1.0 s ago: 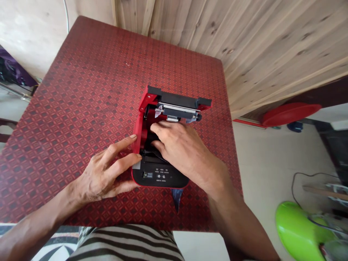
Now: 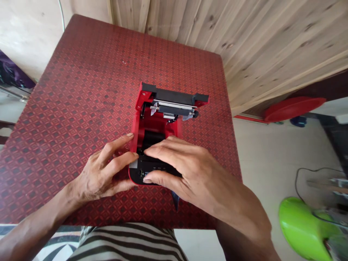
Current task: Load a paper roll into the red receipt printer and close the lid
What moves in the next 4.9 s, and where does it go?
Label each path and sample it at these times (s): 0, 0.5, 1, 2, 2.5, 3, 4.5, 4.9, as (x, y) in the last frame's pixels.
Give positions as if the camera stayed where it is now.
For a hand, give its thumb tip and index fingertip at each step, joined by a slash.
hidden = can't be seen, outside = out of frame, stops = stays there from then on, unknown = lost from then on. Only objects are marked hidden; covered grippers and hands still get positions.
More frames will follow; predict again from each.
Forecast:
black and red printer lid: (172, 101) (172, 101) (172, 101) (172, 101) (176, 106) (163, 131) (154, 135) (154, 135)
left hand: (137, 179)/(135, 155) (136, 178)/(136, 154) (136, 179)/(137, 153) (156, 113)/(161, 63) (171, 107)/(171, 85) (157, 191)/(159, 141) (137, 183)/(130, 163) (135, 179)/(130, 161)
right hand: (144, 173)/(144, 161) (158, 158)/(148, 158) (152, 162)/(139, 157) (164, 180)/(153, 167) (180, 183)/(160, 168) (175, 190)/(156, 175) (189, 140)/(185, 138) (189, 140)/(185, 138)

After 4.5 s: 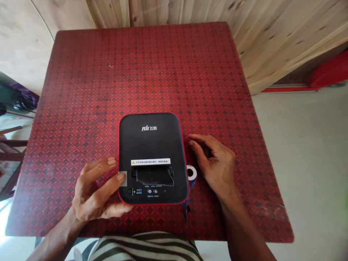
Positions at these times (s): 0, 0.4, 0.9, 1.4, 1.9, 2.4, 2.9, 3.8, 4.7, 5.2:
black and red printer lid: (151, 141) (151, 141) (156, 119) (152, 108) stops
dark paper roll with white ends: hidden hidden (148, 144) (148, 144) (142, 150) (143, 151) (224, 122) (185, 129) stops
dark paper roll with blue tail: (191, 175) (191, 175) (191, 175) (191, 175) (191, 175) (191, 175) (191, 175) (191, 175) (210, 212) (140, 149)
left hand: (130, 202)/(121, 180) (127, 198)/(122, 177) (130, 202)/(124, 176) (129, 198)/(122, 175) (124, 200)/(123, 176) (126, 198)/(122, 175) (127, 197)/(122, 173) (128, 194)/(121, 172) (130, 196)/(124, 172) (129, 200)/(122, 174)
right hand: (191, 141)/(187, 139) (191, 141)/(187, 139) (190, 142)/(186, 140) (159, 148)/(146, 143) (149, 139)/(139, 137) (148, 152)/(139, 146) (210, 126)/(228, 116) (200, 149)/(198, 134) (192, 209)/(194, 191) (152, 148)/(149, 154)

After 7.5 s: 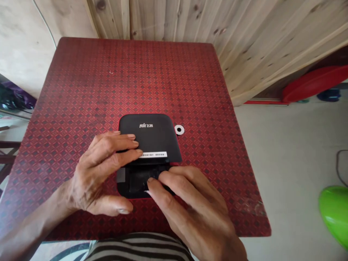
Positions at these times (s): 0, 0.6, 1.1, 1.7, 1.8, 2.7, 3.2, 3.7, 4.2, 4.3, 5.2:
black and red printer lid: (150, 136) (148, 138) (146, 139) (147, 111) stops
dark paper roll with blue tail: hidden hidden hidden hidden hidden hidden hidden (141, 146) (140, 146) (139, 146) (212, 171)
left hand: (133, 212)/(143, 154) (142, 212)/(143, 162) (138, 213)/(139, 163) (123, 193)/(124, 175) (123, 193)/(124, 176) (125, 192)/(123, 171) (127, 193)/(122, 171) (122, 193)/(121, 175) (122, 194)/(122, 172) (122, 194)/(122, 172) (124, 189)/(122, 170)
right hand: (163, 189)/(148, 186) (159, 188)/(143, 179) (165, 182)/(160, 168) (172, 161)/(166, 165) (172, 161)/(168, 167) (170, 161)/(171, 171) (170, 162)/(165, 166) (194, 166)/(189, 157) (147, 144)/(139, 144) (144, 140)/(138, 140) (202, 177)/(205, 162)

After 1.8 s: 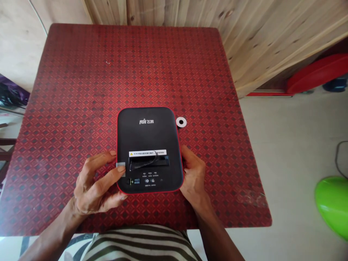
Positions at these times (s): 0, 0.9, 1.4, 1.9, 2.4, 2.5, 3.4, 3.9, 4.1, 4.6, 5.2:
dark paper roll with blue tail: hidden hidden hidden (141, 140) (139, 139) (139, 140) (217, 164) (183, 166) stops
left hand: (123, 188)/(124, 171) (125, 187)/(122, 166) (128, 188)/(122, 166) (122, 188)/(120, 170) (122, 189)/(121, 167) (122, 189)/(122, 167) (124, 185)/(121, 165) stops
right hand: (173, 155)/(169, 161) (171, 155)/(172, 165) (171, 155)/(166, 160) (198, 159)/(193, 150) (147, 138)/(139, 138) (144, 134)/(138, 134) (206, 170)/(209, 155) (182, 173)/(180, 155) (198, 159)/(199, 143) (174, 137)/(179, 114) (173, 130)/(175, 124)

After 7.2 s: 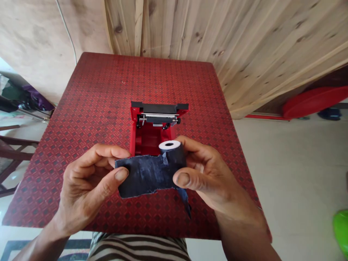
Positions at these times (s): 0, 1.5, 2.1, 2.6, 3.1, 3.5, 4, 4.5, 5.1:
black and red printer lid: (159, 113) (159, 113) (159, 113) (159, 113) (159, 113) (159, 113) (159, 113) (159, 113) (160, 127)
dark paper roll with white ends: (172, 158) (153, 157) (152, 147) (150, 145) (150, 147) (150, 148) (151, 146) (151, 146) (154, 154)
left hand: (125, 170)/(124, 157) (129, 172)/(137, 171) (109, 157)/(114, 157) (116, 151)/(120, 152) (118, 153)/(121, 152) (120, 153)/(122, 153) (121, 151)/(124, 150) (122, 107)/(120, 92) (145, 149)/(156, 124)
right hand: (171, 180)/(169, 161) (147, 171)/(150, 159) (156, 149)/(150, 143) (156, 148)/(154, 150) (156, 149)/(150, 149) (156, 144)/(151, 148) (160, 157)/(153, 147) (163, 166)/(153, 167) (168, 173)/(156, 167)

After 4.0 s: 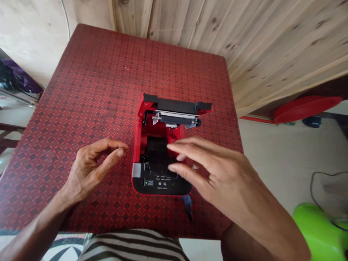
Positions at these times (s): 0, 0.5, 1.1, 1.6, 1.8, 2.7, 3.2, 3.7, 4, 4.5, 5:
black and red printer lid: (175, 111) (175, 111) (173, 127) (162, 137) (161, 137) (159, 138) (159, 138) (171, 123) (174, 110) stops
dark paper roll with white ends: (157, 146) (157, 146) (161, 157) hidden hidden hidden hidden (161, 144) (161, 144) (152, 143) (205, 148)
left hand: (123, 151)/(125, 149) (132, 99)/(128, 79) (169, 165)/(171, 125) (154, 221)/(162, 151) (154, 215)/(163, 151) (137, 191)/(134, 172) (138, 188)/(136, 170) (142, 189)/(141, 170) (139, 188)/(138, 170) (135, 188)/(136, 172) (135, 186)/(135, 170)
right hand: (170, 162)/(163, 149) (173, 173)/(161, 173) (182, 184)/(167, 175) (182, 191)/(169, 179) (183, 189)/(171, 177) (193, 151)/(188, 150) (192, 151)/(187, 150) (203, 153)/(198, 150) (193, 159)/(184, 152) (158, 142)/(151, 143) (193, 153)/(200, 139)

